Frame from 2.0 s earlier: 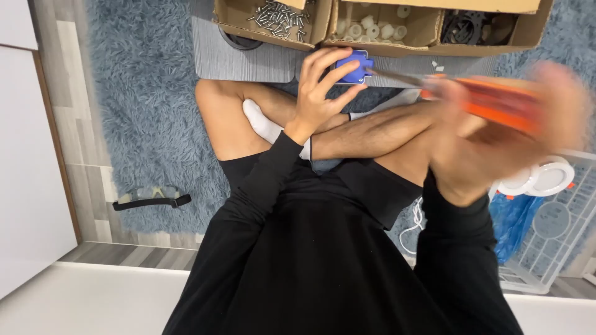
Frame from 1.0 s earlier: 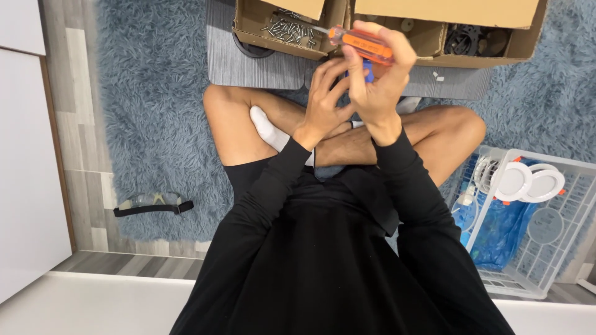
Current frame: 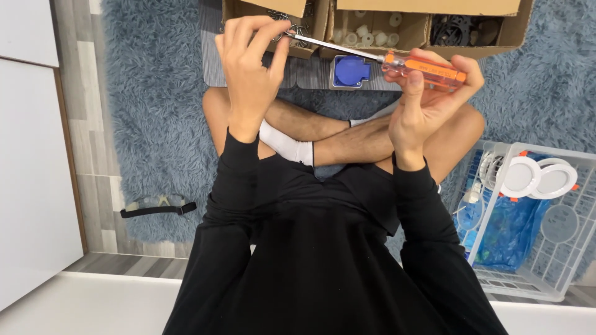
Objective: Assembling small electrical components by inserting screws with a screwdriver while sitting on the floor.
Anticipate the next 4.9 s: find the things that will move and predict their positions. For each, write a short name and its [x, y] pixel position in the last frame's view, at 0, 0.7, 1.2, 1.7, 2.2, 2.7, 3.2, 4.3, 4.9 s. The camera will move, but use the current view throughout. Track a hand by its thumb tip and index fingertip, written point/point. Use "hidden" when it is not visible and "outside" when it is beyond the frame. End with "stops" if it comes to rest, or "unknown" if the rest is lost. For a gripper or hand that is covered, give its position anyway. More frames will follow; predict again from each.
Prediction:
orange-handled screwdriver: [387, 61] [401, 85] [416, 93] [354, 123] [300, 84] [324, 61] [352, 60] stops
small metal screw: [290, 33] [292, 67] [307, 83] [321, 90] [342, 100] [345, 84] [355, 84] hidden [333, 87]
left hand: [287, 38]/[290, 25] [289, 76]/[284, 63] [304, 89]/[300, 82] [351, 137]/[355, 106] [312, 90]/[264, 47] [339, 70]/[315, 23] [351, 46]/[366, 26] [371, 84]/[374, 34] [377, 66]/[373, 33]
right hand: [414, 75]/[455, 62] [435, 94]/[470, 78] [445, 100]/[497, 85] [330, 132]/[354, 96] [346, 94]/[371, 67] [337, 92]/[357, 68] [337, 91]/[356, 68] [338, 91]/[356, 70] [337, 92]/[355, 73]

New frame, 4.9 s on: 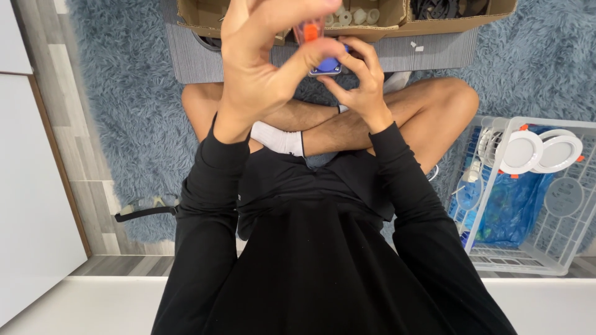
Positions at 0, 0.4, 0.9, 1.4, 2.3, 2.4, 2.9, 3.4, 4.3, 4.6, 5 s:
orange-handled screwdriver: [311, 37] [319, 40] [320, 37] [320, 38] [325, 48] [329, 43] [326, 45] [330, 53] [324, 41] stops
left hand: [344, 47]/[329, 9] [323, 37]/[343, 9] [336, 53]/[344, 10] [344, 57]/[343, 10] [358, 69]/[353, 23] [345, 54]/[356, 16] [332, 48]/[351, 14] [334, 56]/[356, 25] [337, 45]/[344, 16] [319, 39]/[336, 13] [333, 57]/[339, 2]

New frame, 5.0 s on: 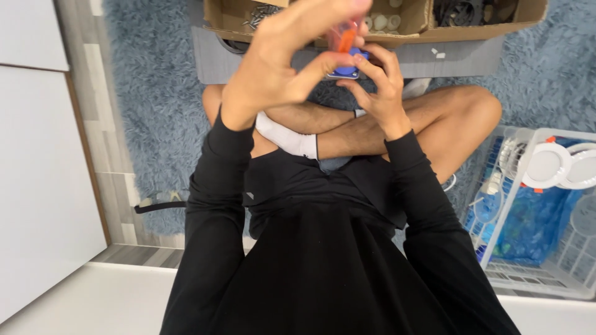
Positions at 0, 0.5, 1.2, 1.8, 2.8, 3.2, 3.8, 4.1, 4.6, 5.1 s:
orange-handled screwdriver: [344, 42] [170, 29] [242, 25] [220, 26] [220, 34] [212, 47] [216, 106] [248, 134] [240, 137] [233, 143]
small metal screw: hidden hidden hidden hidden hidden hidden [312, 74] [329, 114] [327, 120] [323, 129]
left hand: [353, 61]/[362, 9] [186, 34]/[33, 46] [251, 29]/[201, 28] [224, 28]/[159, 35] [225, 36]/[158, 45] [219, 53]/[143, 73] [209, 115]/[109, 132] [253, 148]/[165, 141] [236, 149]/[157, 139] [225, 149]/[145, 143]
right hand: [338, 79]/[354, 56] [337, 81]/[353, 59] [337, 81]/[354, 58] [338, 81]/[354, 59] [338, 81]/[356, 58] [338, 81]/[355, 58] [350, 88]/[364, 70] [330, 117]/[331, 109] [335, 122]/[337, 111] [339, 126]/[341, 115]

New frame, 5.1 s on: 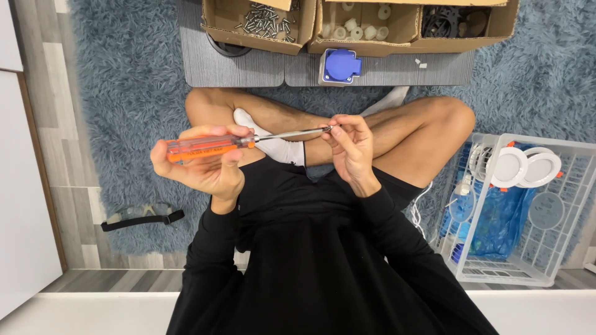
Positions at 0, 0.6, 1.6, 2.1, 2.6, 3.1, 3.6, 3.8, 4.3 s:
orange-handled screwdriver: [246, 141] [236, 127] [290, 45] [328, 22] [339, 35] [342, 29] [343, 25] [344, 33] [348, 32]
small metal screw: [328, 129] [328, 119] [333, 73] [337, 72] stops
left hand: [237, 149]/[156, 141] [222, 129]/[139, 122] [298, 47]/[235, 2] [350, 16]/[327, 1] [352, 7]/[348, 4] [338, 0]/outside outside [361, 17]/[354, 6] [354, 8]/[360, 7]
right hand: [337, 128]/[339, 119] [327, 118]/[336, 102] [327, 83]/[339, 94] stops

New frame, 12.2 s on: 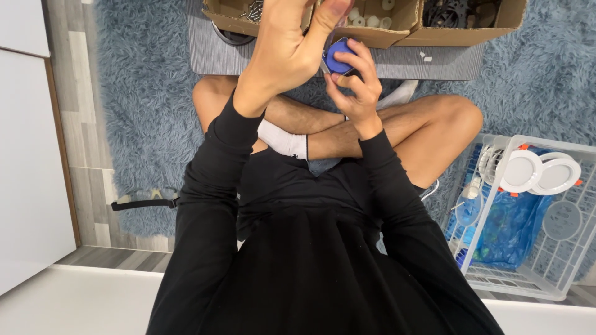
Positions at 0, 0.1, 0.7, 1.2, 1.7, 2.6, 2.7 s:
orange-handled screwdriver: [339, 20] [339, 21] [341, 12] [338, 12] [327, 10] [319, 116] [319, 116]
blue-lidded electrical socket: [339, 58] [339, 58] [340, 59] [341, 60] [337, 58] [344, 65] [347, 68]
left hand: [343, 3]/outside [347, 6]/outside [364, 17]/[352, 2] [360, 17]/[347, 3] [349, 17]/[333, 12] [318, 145]/[324, 141] [316, 148]/[322, 144]
right hand: [326, 74]/[338, 85] [325, 74]/[338, 84] [325, 74]/[338, 84] [326, 74]/[338, 84] [326, 74]/[338, 83] [331, 77]/[364, 52] [334, 83]/[364, 57]

